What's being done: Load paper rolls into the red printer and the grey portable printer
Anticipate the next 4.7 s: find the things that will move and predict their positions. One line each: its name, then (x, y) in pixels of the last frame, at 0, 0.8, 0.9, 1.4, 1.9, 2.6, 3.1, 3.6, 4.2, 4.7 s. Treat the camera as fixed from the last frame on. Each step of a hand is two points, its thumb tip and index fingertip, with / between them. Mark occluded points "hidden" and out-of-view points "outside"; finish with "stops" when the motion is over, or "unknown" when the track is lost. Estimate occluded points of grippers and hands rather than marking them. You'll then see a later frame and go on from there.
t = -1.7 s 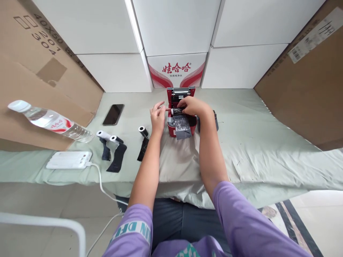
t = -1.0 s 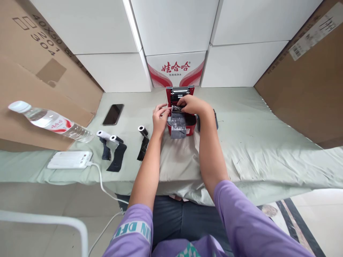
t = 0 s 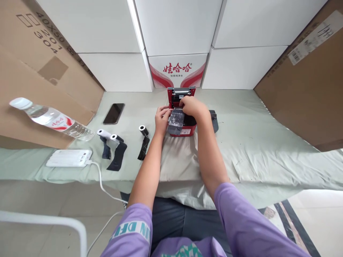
left hand: (170, 110)/(173, 110) (169, 110)/(173, 110) (169, 110)/(174, 110) (168, 108)/(178, 115) (165, 108)/(170, 104) (169, 110)/(169, 109) (170, 112)/(169, 104) stops
right hand: (185, 109)/(178, 107) (185, 108)/(178, 107) (185, 104)/(179, 104) (190, 89)/(185, 87) (191, 95)/(188, 86) (191, 98)/(188, 94) (182, 99)/(183, 102) (181, 100)/(183, 102) (211, 101)/(210, 98) (201, 118)/(215, 105)

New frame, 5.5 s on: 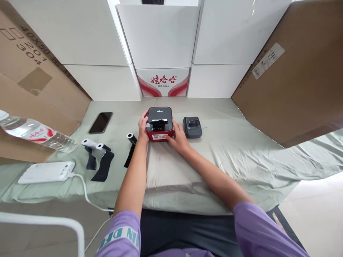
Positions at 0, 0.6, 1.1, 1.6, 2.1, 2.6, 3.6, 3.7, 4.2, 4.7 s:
grey portable printer: (192, 127) (189, 127) (189, 138) (189, 139) (191, 139) (190, 139) (191, 141) stops
left hand: (147, 116)/(149, 111) (130, 113)/(131, 112) (178, 149)/(179, 138) (177, 151)/(179, 138) (179, 148)/(182, 139) (177, 149)/(180, 138) (176, 147)/(180, 139) (176, 149)/(180, 140) (177, 148)/(179, 141) (175, 152)/(181, 141)
right hand: (166, 136)/(171, 118) (185, 137)/(198, 119) (182, 145)/(201, 131) (182, 145)/(199, 131) (182, 145)/(198, 131) (181, 145)/(198, 131) (181, 144)/(195, 132) (181, 144)/(196, 133) (182, 144)/(197, 132) (196, 137)/(199, 130)

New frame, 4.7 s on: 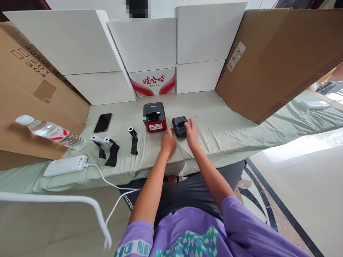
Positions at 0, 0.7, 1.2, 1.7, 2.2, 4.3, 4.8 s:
black-wrapped paper roll: hidden (179, 121) (179, 115) (147, 122) hidden (124, 138) (124, 138)
white paper roll with dark tail: (97, 141) (97, 141) (97, 141) (97, 141) (97, 141) (164, 127) (175, 124)
left hand: (170, 138)/(174, 129) (170, 138)/(173, 129) (170, 138)/(173, 130) (172, 136)/(173, 129) (170, 136)/(171, 127) (170, 127)/(168, 117) unknown
right hand: (185, 123)/(188, 118) (184, 122)/(180, 121) (183, 116)/(180, 112) (146, 123)/(146, 117) (122, 138)/(118, 136) (171, 128)/(165, 119) (174, 123)/(175, 116)

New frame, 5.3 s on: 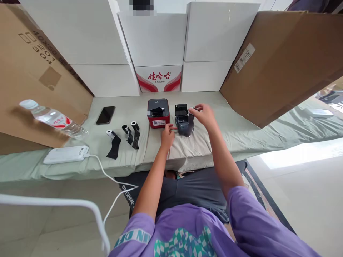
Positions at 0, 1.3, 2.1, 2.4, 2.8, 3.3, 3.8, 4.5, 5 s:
left hand: (172, 133)/(173, 126) (173, 132)/(174, 127) (173, 133)/(174, 128) (173, 133)/(174, 127) (159, 128)/(162, 125) (149, 115)/(145, 111) (150, 116)/(145, 113) (156, 110)/(159, 109) (155, 110)/(157, 108)
right hand: (189, 108)/(193, 109) (184, 113)/(183, 116) (182, 122)/(181, 123) (186, 123)/(187, 116) (194, 124)/(197, 116) (197, 122)/(196, 117) stops

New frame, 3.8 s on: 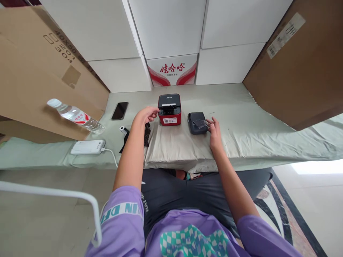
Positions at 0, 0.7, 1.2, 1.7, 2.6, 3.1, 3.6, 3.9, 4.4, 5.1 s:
paper roll with scuffed black tail: hidden (170, 108) (169, 106) (108, 117) (109, 133) (107, 136) (109, 133) stops
paper roll with glossy black tail: (147, 131) (147, 131) (147, 131) (147, 131) (147, 131) (147, 131) (148, 123) (141, 110) (163, 100) (170, 107)
left hand: (160, 113)/(155, 110) (167, 107)/(171, 105) (166, 107)/(168, 104) (102, 113)/(99, 112) (105, 135)/(112, 131) (113, 126)/(115, 119) (145, 120)/(149, 119) (143, 106)/(145, 102) (165, 104)/(162, 94) (171, 105)/(167, 101)

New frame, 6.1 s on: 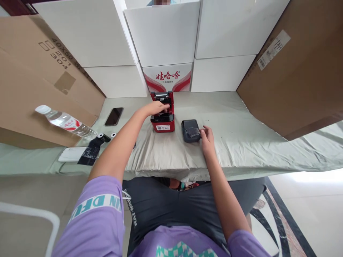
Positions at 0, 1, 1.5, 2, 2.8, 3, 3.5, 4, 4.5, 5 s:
right hand: (202, 130)/(202, 127) (202, 130)/(202, 127) (202, 130)/(202, 127) (202, 130)/(202, 127) (203, 131)/(202, 127) (202, 131)/(201, 128) (201, 131)/(200, 128) (202, 131)/(201, 128) (201, 132)/(197, 129) (200, 126)/(197, 119)

